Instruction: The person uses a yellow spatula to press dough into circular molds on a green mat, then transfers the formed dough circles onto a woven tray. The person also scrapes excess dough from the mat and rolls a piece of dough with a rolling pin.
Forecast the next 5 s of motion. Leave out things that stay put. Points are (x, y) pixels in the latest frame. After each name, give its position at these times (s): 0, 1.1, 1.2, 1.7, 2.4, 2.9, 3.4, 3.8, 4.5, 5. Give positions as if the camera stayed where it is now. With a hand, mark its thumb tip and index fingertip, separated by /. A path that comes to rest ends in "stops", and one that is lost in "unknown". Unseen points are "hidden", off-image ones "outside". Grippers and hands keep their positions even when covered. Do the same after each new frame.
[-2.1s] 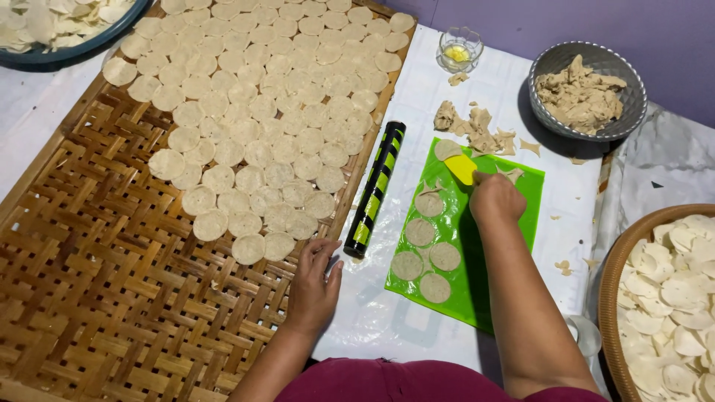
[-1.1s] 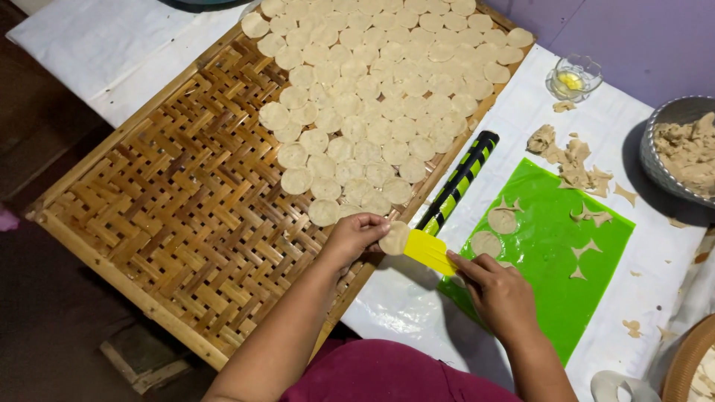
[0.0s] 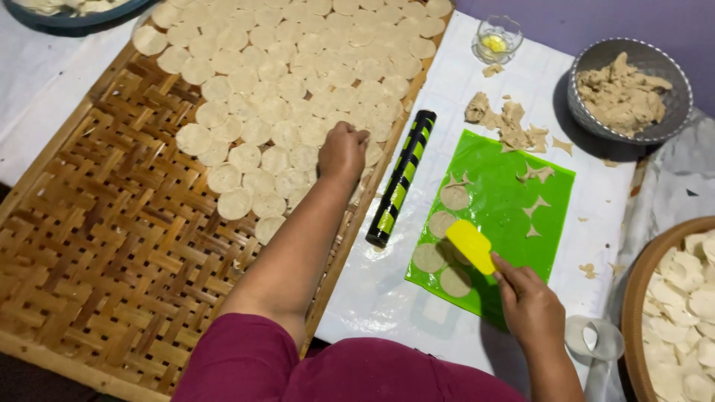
yellow spatula: (475, 249) (495, 257) (488, 258) (425, 276) (411, 274) (478, 271) (497, 311) (479, 297) (397, 282) (404, 276)
dough circle: (370, 151) (354, 167) stops
dough circle: (459, 251) (477, 231) (466, 232) (392, 263) (251, 237) (233, 228) stops
dough circle: (455, 281) (455, 281) (455, 281) (455, 281) (455, 281) (455, 281) (455, 281) (451, 275) (365, 270) (202, 189)
left hand: (365, 143)/(362, 139) (400, 250)/(402, 231) (394, 246)/(403, 236) (382, 260)/(384, 255) (238, 241)/(239, 233) (220, 229)/(216, 216) (247, 219)/(232, 201) (348, 249)/(349, 235) (356, 264)/(358, 261) (197, 192)/(194, 182)
right hand: (501, 280)/(497, 258) (508, 280)/(509, 268) (504, 284)/(504, 267) (454, 298)/(442, 275) (439, 298)/(433, 277) (506, 298)/(504, 281) (526, 334)/(522, 322) (502, 322)/(497, 307) (427, 299)/(417, 280) (434, 298)/(426, 277)

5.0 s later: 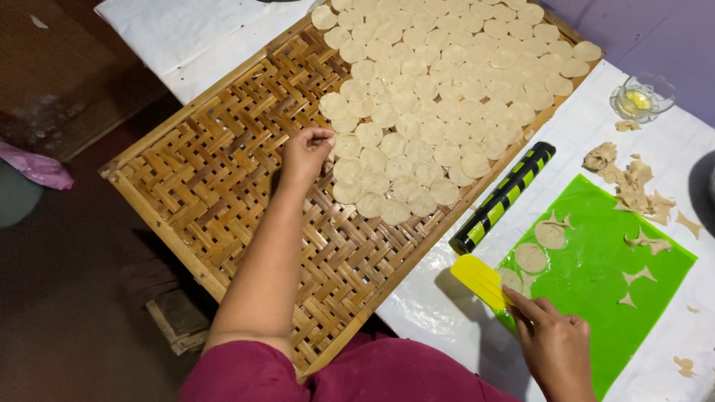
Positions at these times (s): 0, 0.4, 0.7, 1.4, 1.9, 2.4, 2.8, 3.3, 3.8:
yellow spatula: (484, 285) (493, 286) (536, 282) (567, 290) (554, 283) (528, 275) (501, 271) (513, 270) (530, 282)
dough circle: (333, 145) (330, 131) (326, 121) stops
dough circle: (531, 258) (531, 258) (531, 258) (531, 258) (531, 253) (496, 252) (467, 250) (346, 104) (352, 64)
left hand: (332, 145)/(332, 136) (317, 125)/(322, 119) (307, 119)/(315, 111) (404, 189)/(400, 165) (414, 203)/(411, 179) (465, 222)/(475, 225) (458, 239)/(461, 236) (341, 96)/(344, 92) (342, 55)/(346, 58)
right hand: (510, 315)/(507, 293) (521, 320)/(518, 297) (564, 319)/(565, 300) (604, 323)/(582, 307) (584, 317)/(570, 305) (550, 306)/(548, 286) (528, 303)/(525, 279) (541, 304)/(541, 282) (559, 314)/(558, 294)

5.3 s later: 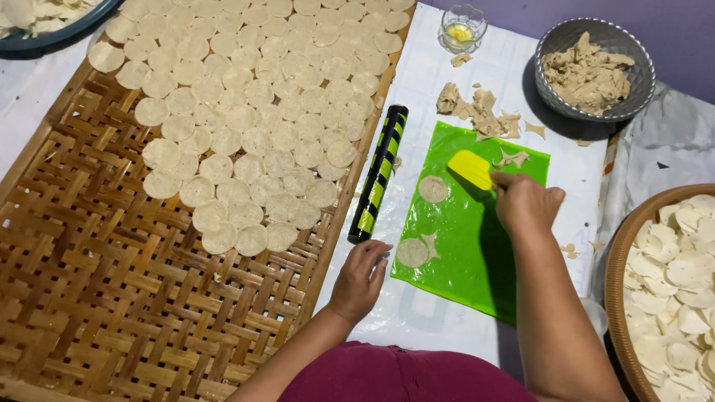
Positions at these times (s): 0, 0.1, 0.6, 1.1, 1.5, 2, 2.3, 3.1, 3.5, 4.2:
yellow spatula: (474, 171) (485, 189) (467, 203) (436, 214) (406, 229) (420, 233) (427, 234) (434, 278) (436, 275) (422, 293)
dough circle: (433, 189) (433, 189) (434, 187) (405, 203) (363, 226) (135, 151) (154, 136) stops
dough circle: (412, 252) (412, 252) (412, 252) (412, 252) (412, 252) (412, 252) (412, 252) (412, 252) (412, 251) (389, 273)
left hand: (385, 262)/(392, 248) (385, 262)/(391, 249) (386, 260)/(392, 248) (365, 217)/(379, 209) (352, 224)/(353, 217) (125, 152)/(125, 147) (135, 133)/(138, 133) (318, 206)/(312, 184) (384, 257)/(387, 237) (381, 262)/(387, 250)
right hand: (497, 187)/(491, 182) (510, 202)/(513, 205) (496, 221)/(483, 215) (464, 231)/(455, 215) (439, 248)/(432, 233) (453, 249)/(447, 235) (459, 249)/(455, 236) (464, 293)/(454, 283) (469, 291)/(459, 279) (457, 311)/(444, 291)

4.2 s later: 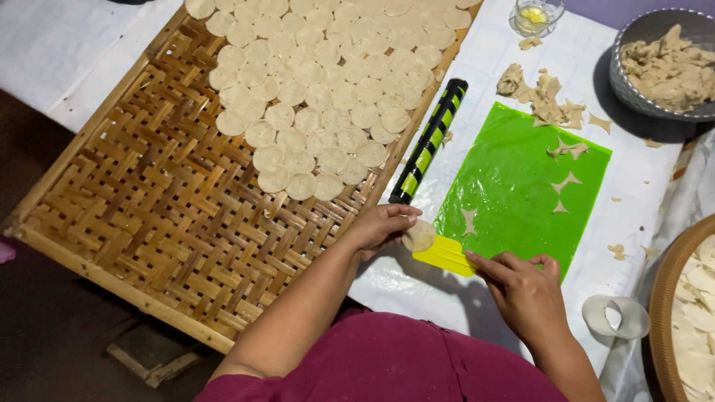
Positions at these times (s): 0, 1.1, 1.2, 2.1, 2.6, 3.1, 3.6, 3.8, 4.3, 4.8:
yellow spatula: (448, 256) (457, 252) (459, 251) (468, 239) (499, 217) (592, 150) (561, 116) (562, 122) (551, 53) (572, 51)
dough circle: (418, 236) (221, 112) (219, 114) (215, 105) stops
clump of dough scraps: (541, 97) (541, 97) (541, 97) (541, 97) (541, 97) (541, 97) (542, 82) (545, 99) (527, 93) (527, 93)
left hand: (412, 223)/(419, 215) (202, 107)/(204, 92) (195, 109)/(196, 92) (174, 131)/(152, 73) (406, 207)/(414, 177) (416, 205)/(424, 179) (423, 205)/(427, 181) (425, 204)/(429, 180) (426, 200)/(431, 175) (426, 201)/(432, 174)
right hand: (480, 277)/(470, 256) (487, 273)/(482, 256) (490, 273)/(485, 257) (499, 266)/(495, 247) (512, 247)/(515, 234) (591, 182)/(598, 164) (565, 125)/(560, 109) (590, 141)/(580, 125) (572, 72)/(566, 60) (609, 71)/(598, 59)

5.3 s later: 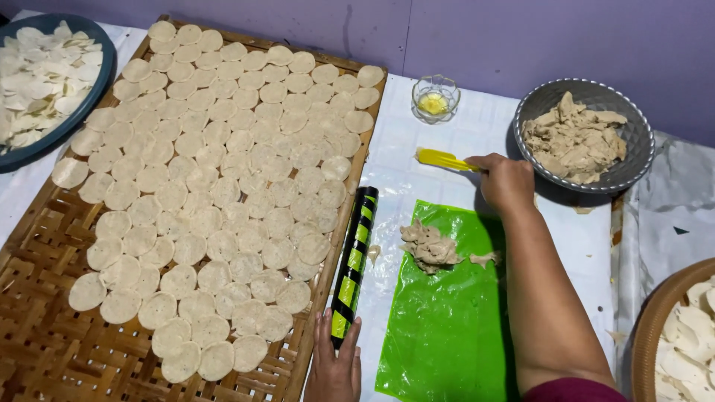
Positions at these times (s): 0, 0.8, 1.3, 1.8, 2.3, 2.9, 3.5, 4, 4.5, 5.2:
yellow spatula: (446, 161) (474, 240) (424, 264) (398, 293) (415, 294) (464, 281) (414, 282) (469, 283) outside (613, 276)
translucent ring cutter: outside outside outside outside outside outside outside outside outside (592, 285)
clump of dough scraps: (430, 247) (442, 271) (441, 265) (460, 271) (460, 271) (452, 274) (459, 278) (468, 281) (470, 280) (488, 301)
left hand: (357, 352)/(360, 321) (359, 353)/(362, 319) (360, 355)/(363, 324) (355, 356)/(360, 328) (355, 356)/(358, 328) (360, 359)/(360, 331) (387, 340)/(386, 305) (408, 316)/(417, 284) (442, 257)/(437, 232) (458, 304)/(471, 274)
right hand: (481, 173)/(470, 164) (519, 245)/(491, 237) (434, 295)/(444, 282) (404, 328)/(412, 318) (419, 330)/(431, 314) (479, 320)/(467, 289) (422, 320)/(415, 287) (463, 316)/(478, 291) outside (602, 308)/(612, 314)

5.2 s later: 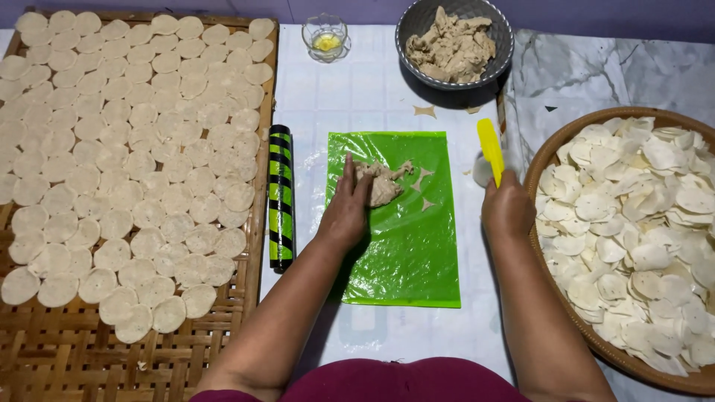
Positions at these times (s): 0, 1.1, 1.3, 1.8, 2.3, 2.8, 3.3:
yellow spatula: (492, 151) (470, 199) (465, 208) (465, 208) (456, 207) (455, 183) (386, 173)
black and green striped rolling pin: (280, 198) (364, 181) (369, 184) (376, 181) (381, 205) (380, 191) (323, 168)
translucent ring cutter: (487, 170) (493, 156) stops
clump of dough scraps: (380, 184) (365, 166) (367, 166) (368, 165) (375, 180) (375, 180) (371, 194)
left hand: (365, 201)/(372, 174) (337, 203)/(339, 172) (353, 184)/(345, 162) (350, 165)/(342, 145) (350, 228)/(342, 201) (351, 225)/(336, 198) (305, 209)/(279, 192)
right hand: (491, 182)/(499, 185) (391, 159)/(399, 157) (406, 163)/(409, 147) (398, 154)/(412, 131) (444, 237)/(448, 205) (469, 194)/(466, 188) (404, 170)/(399, 175)

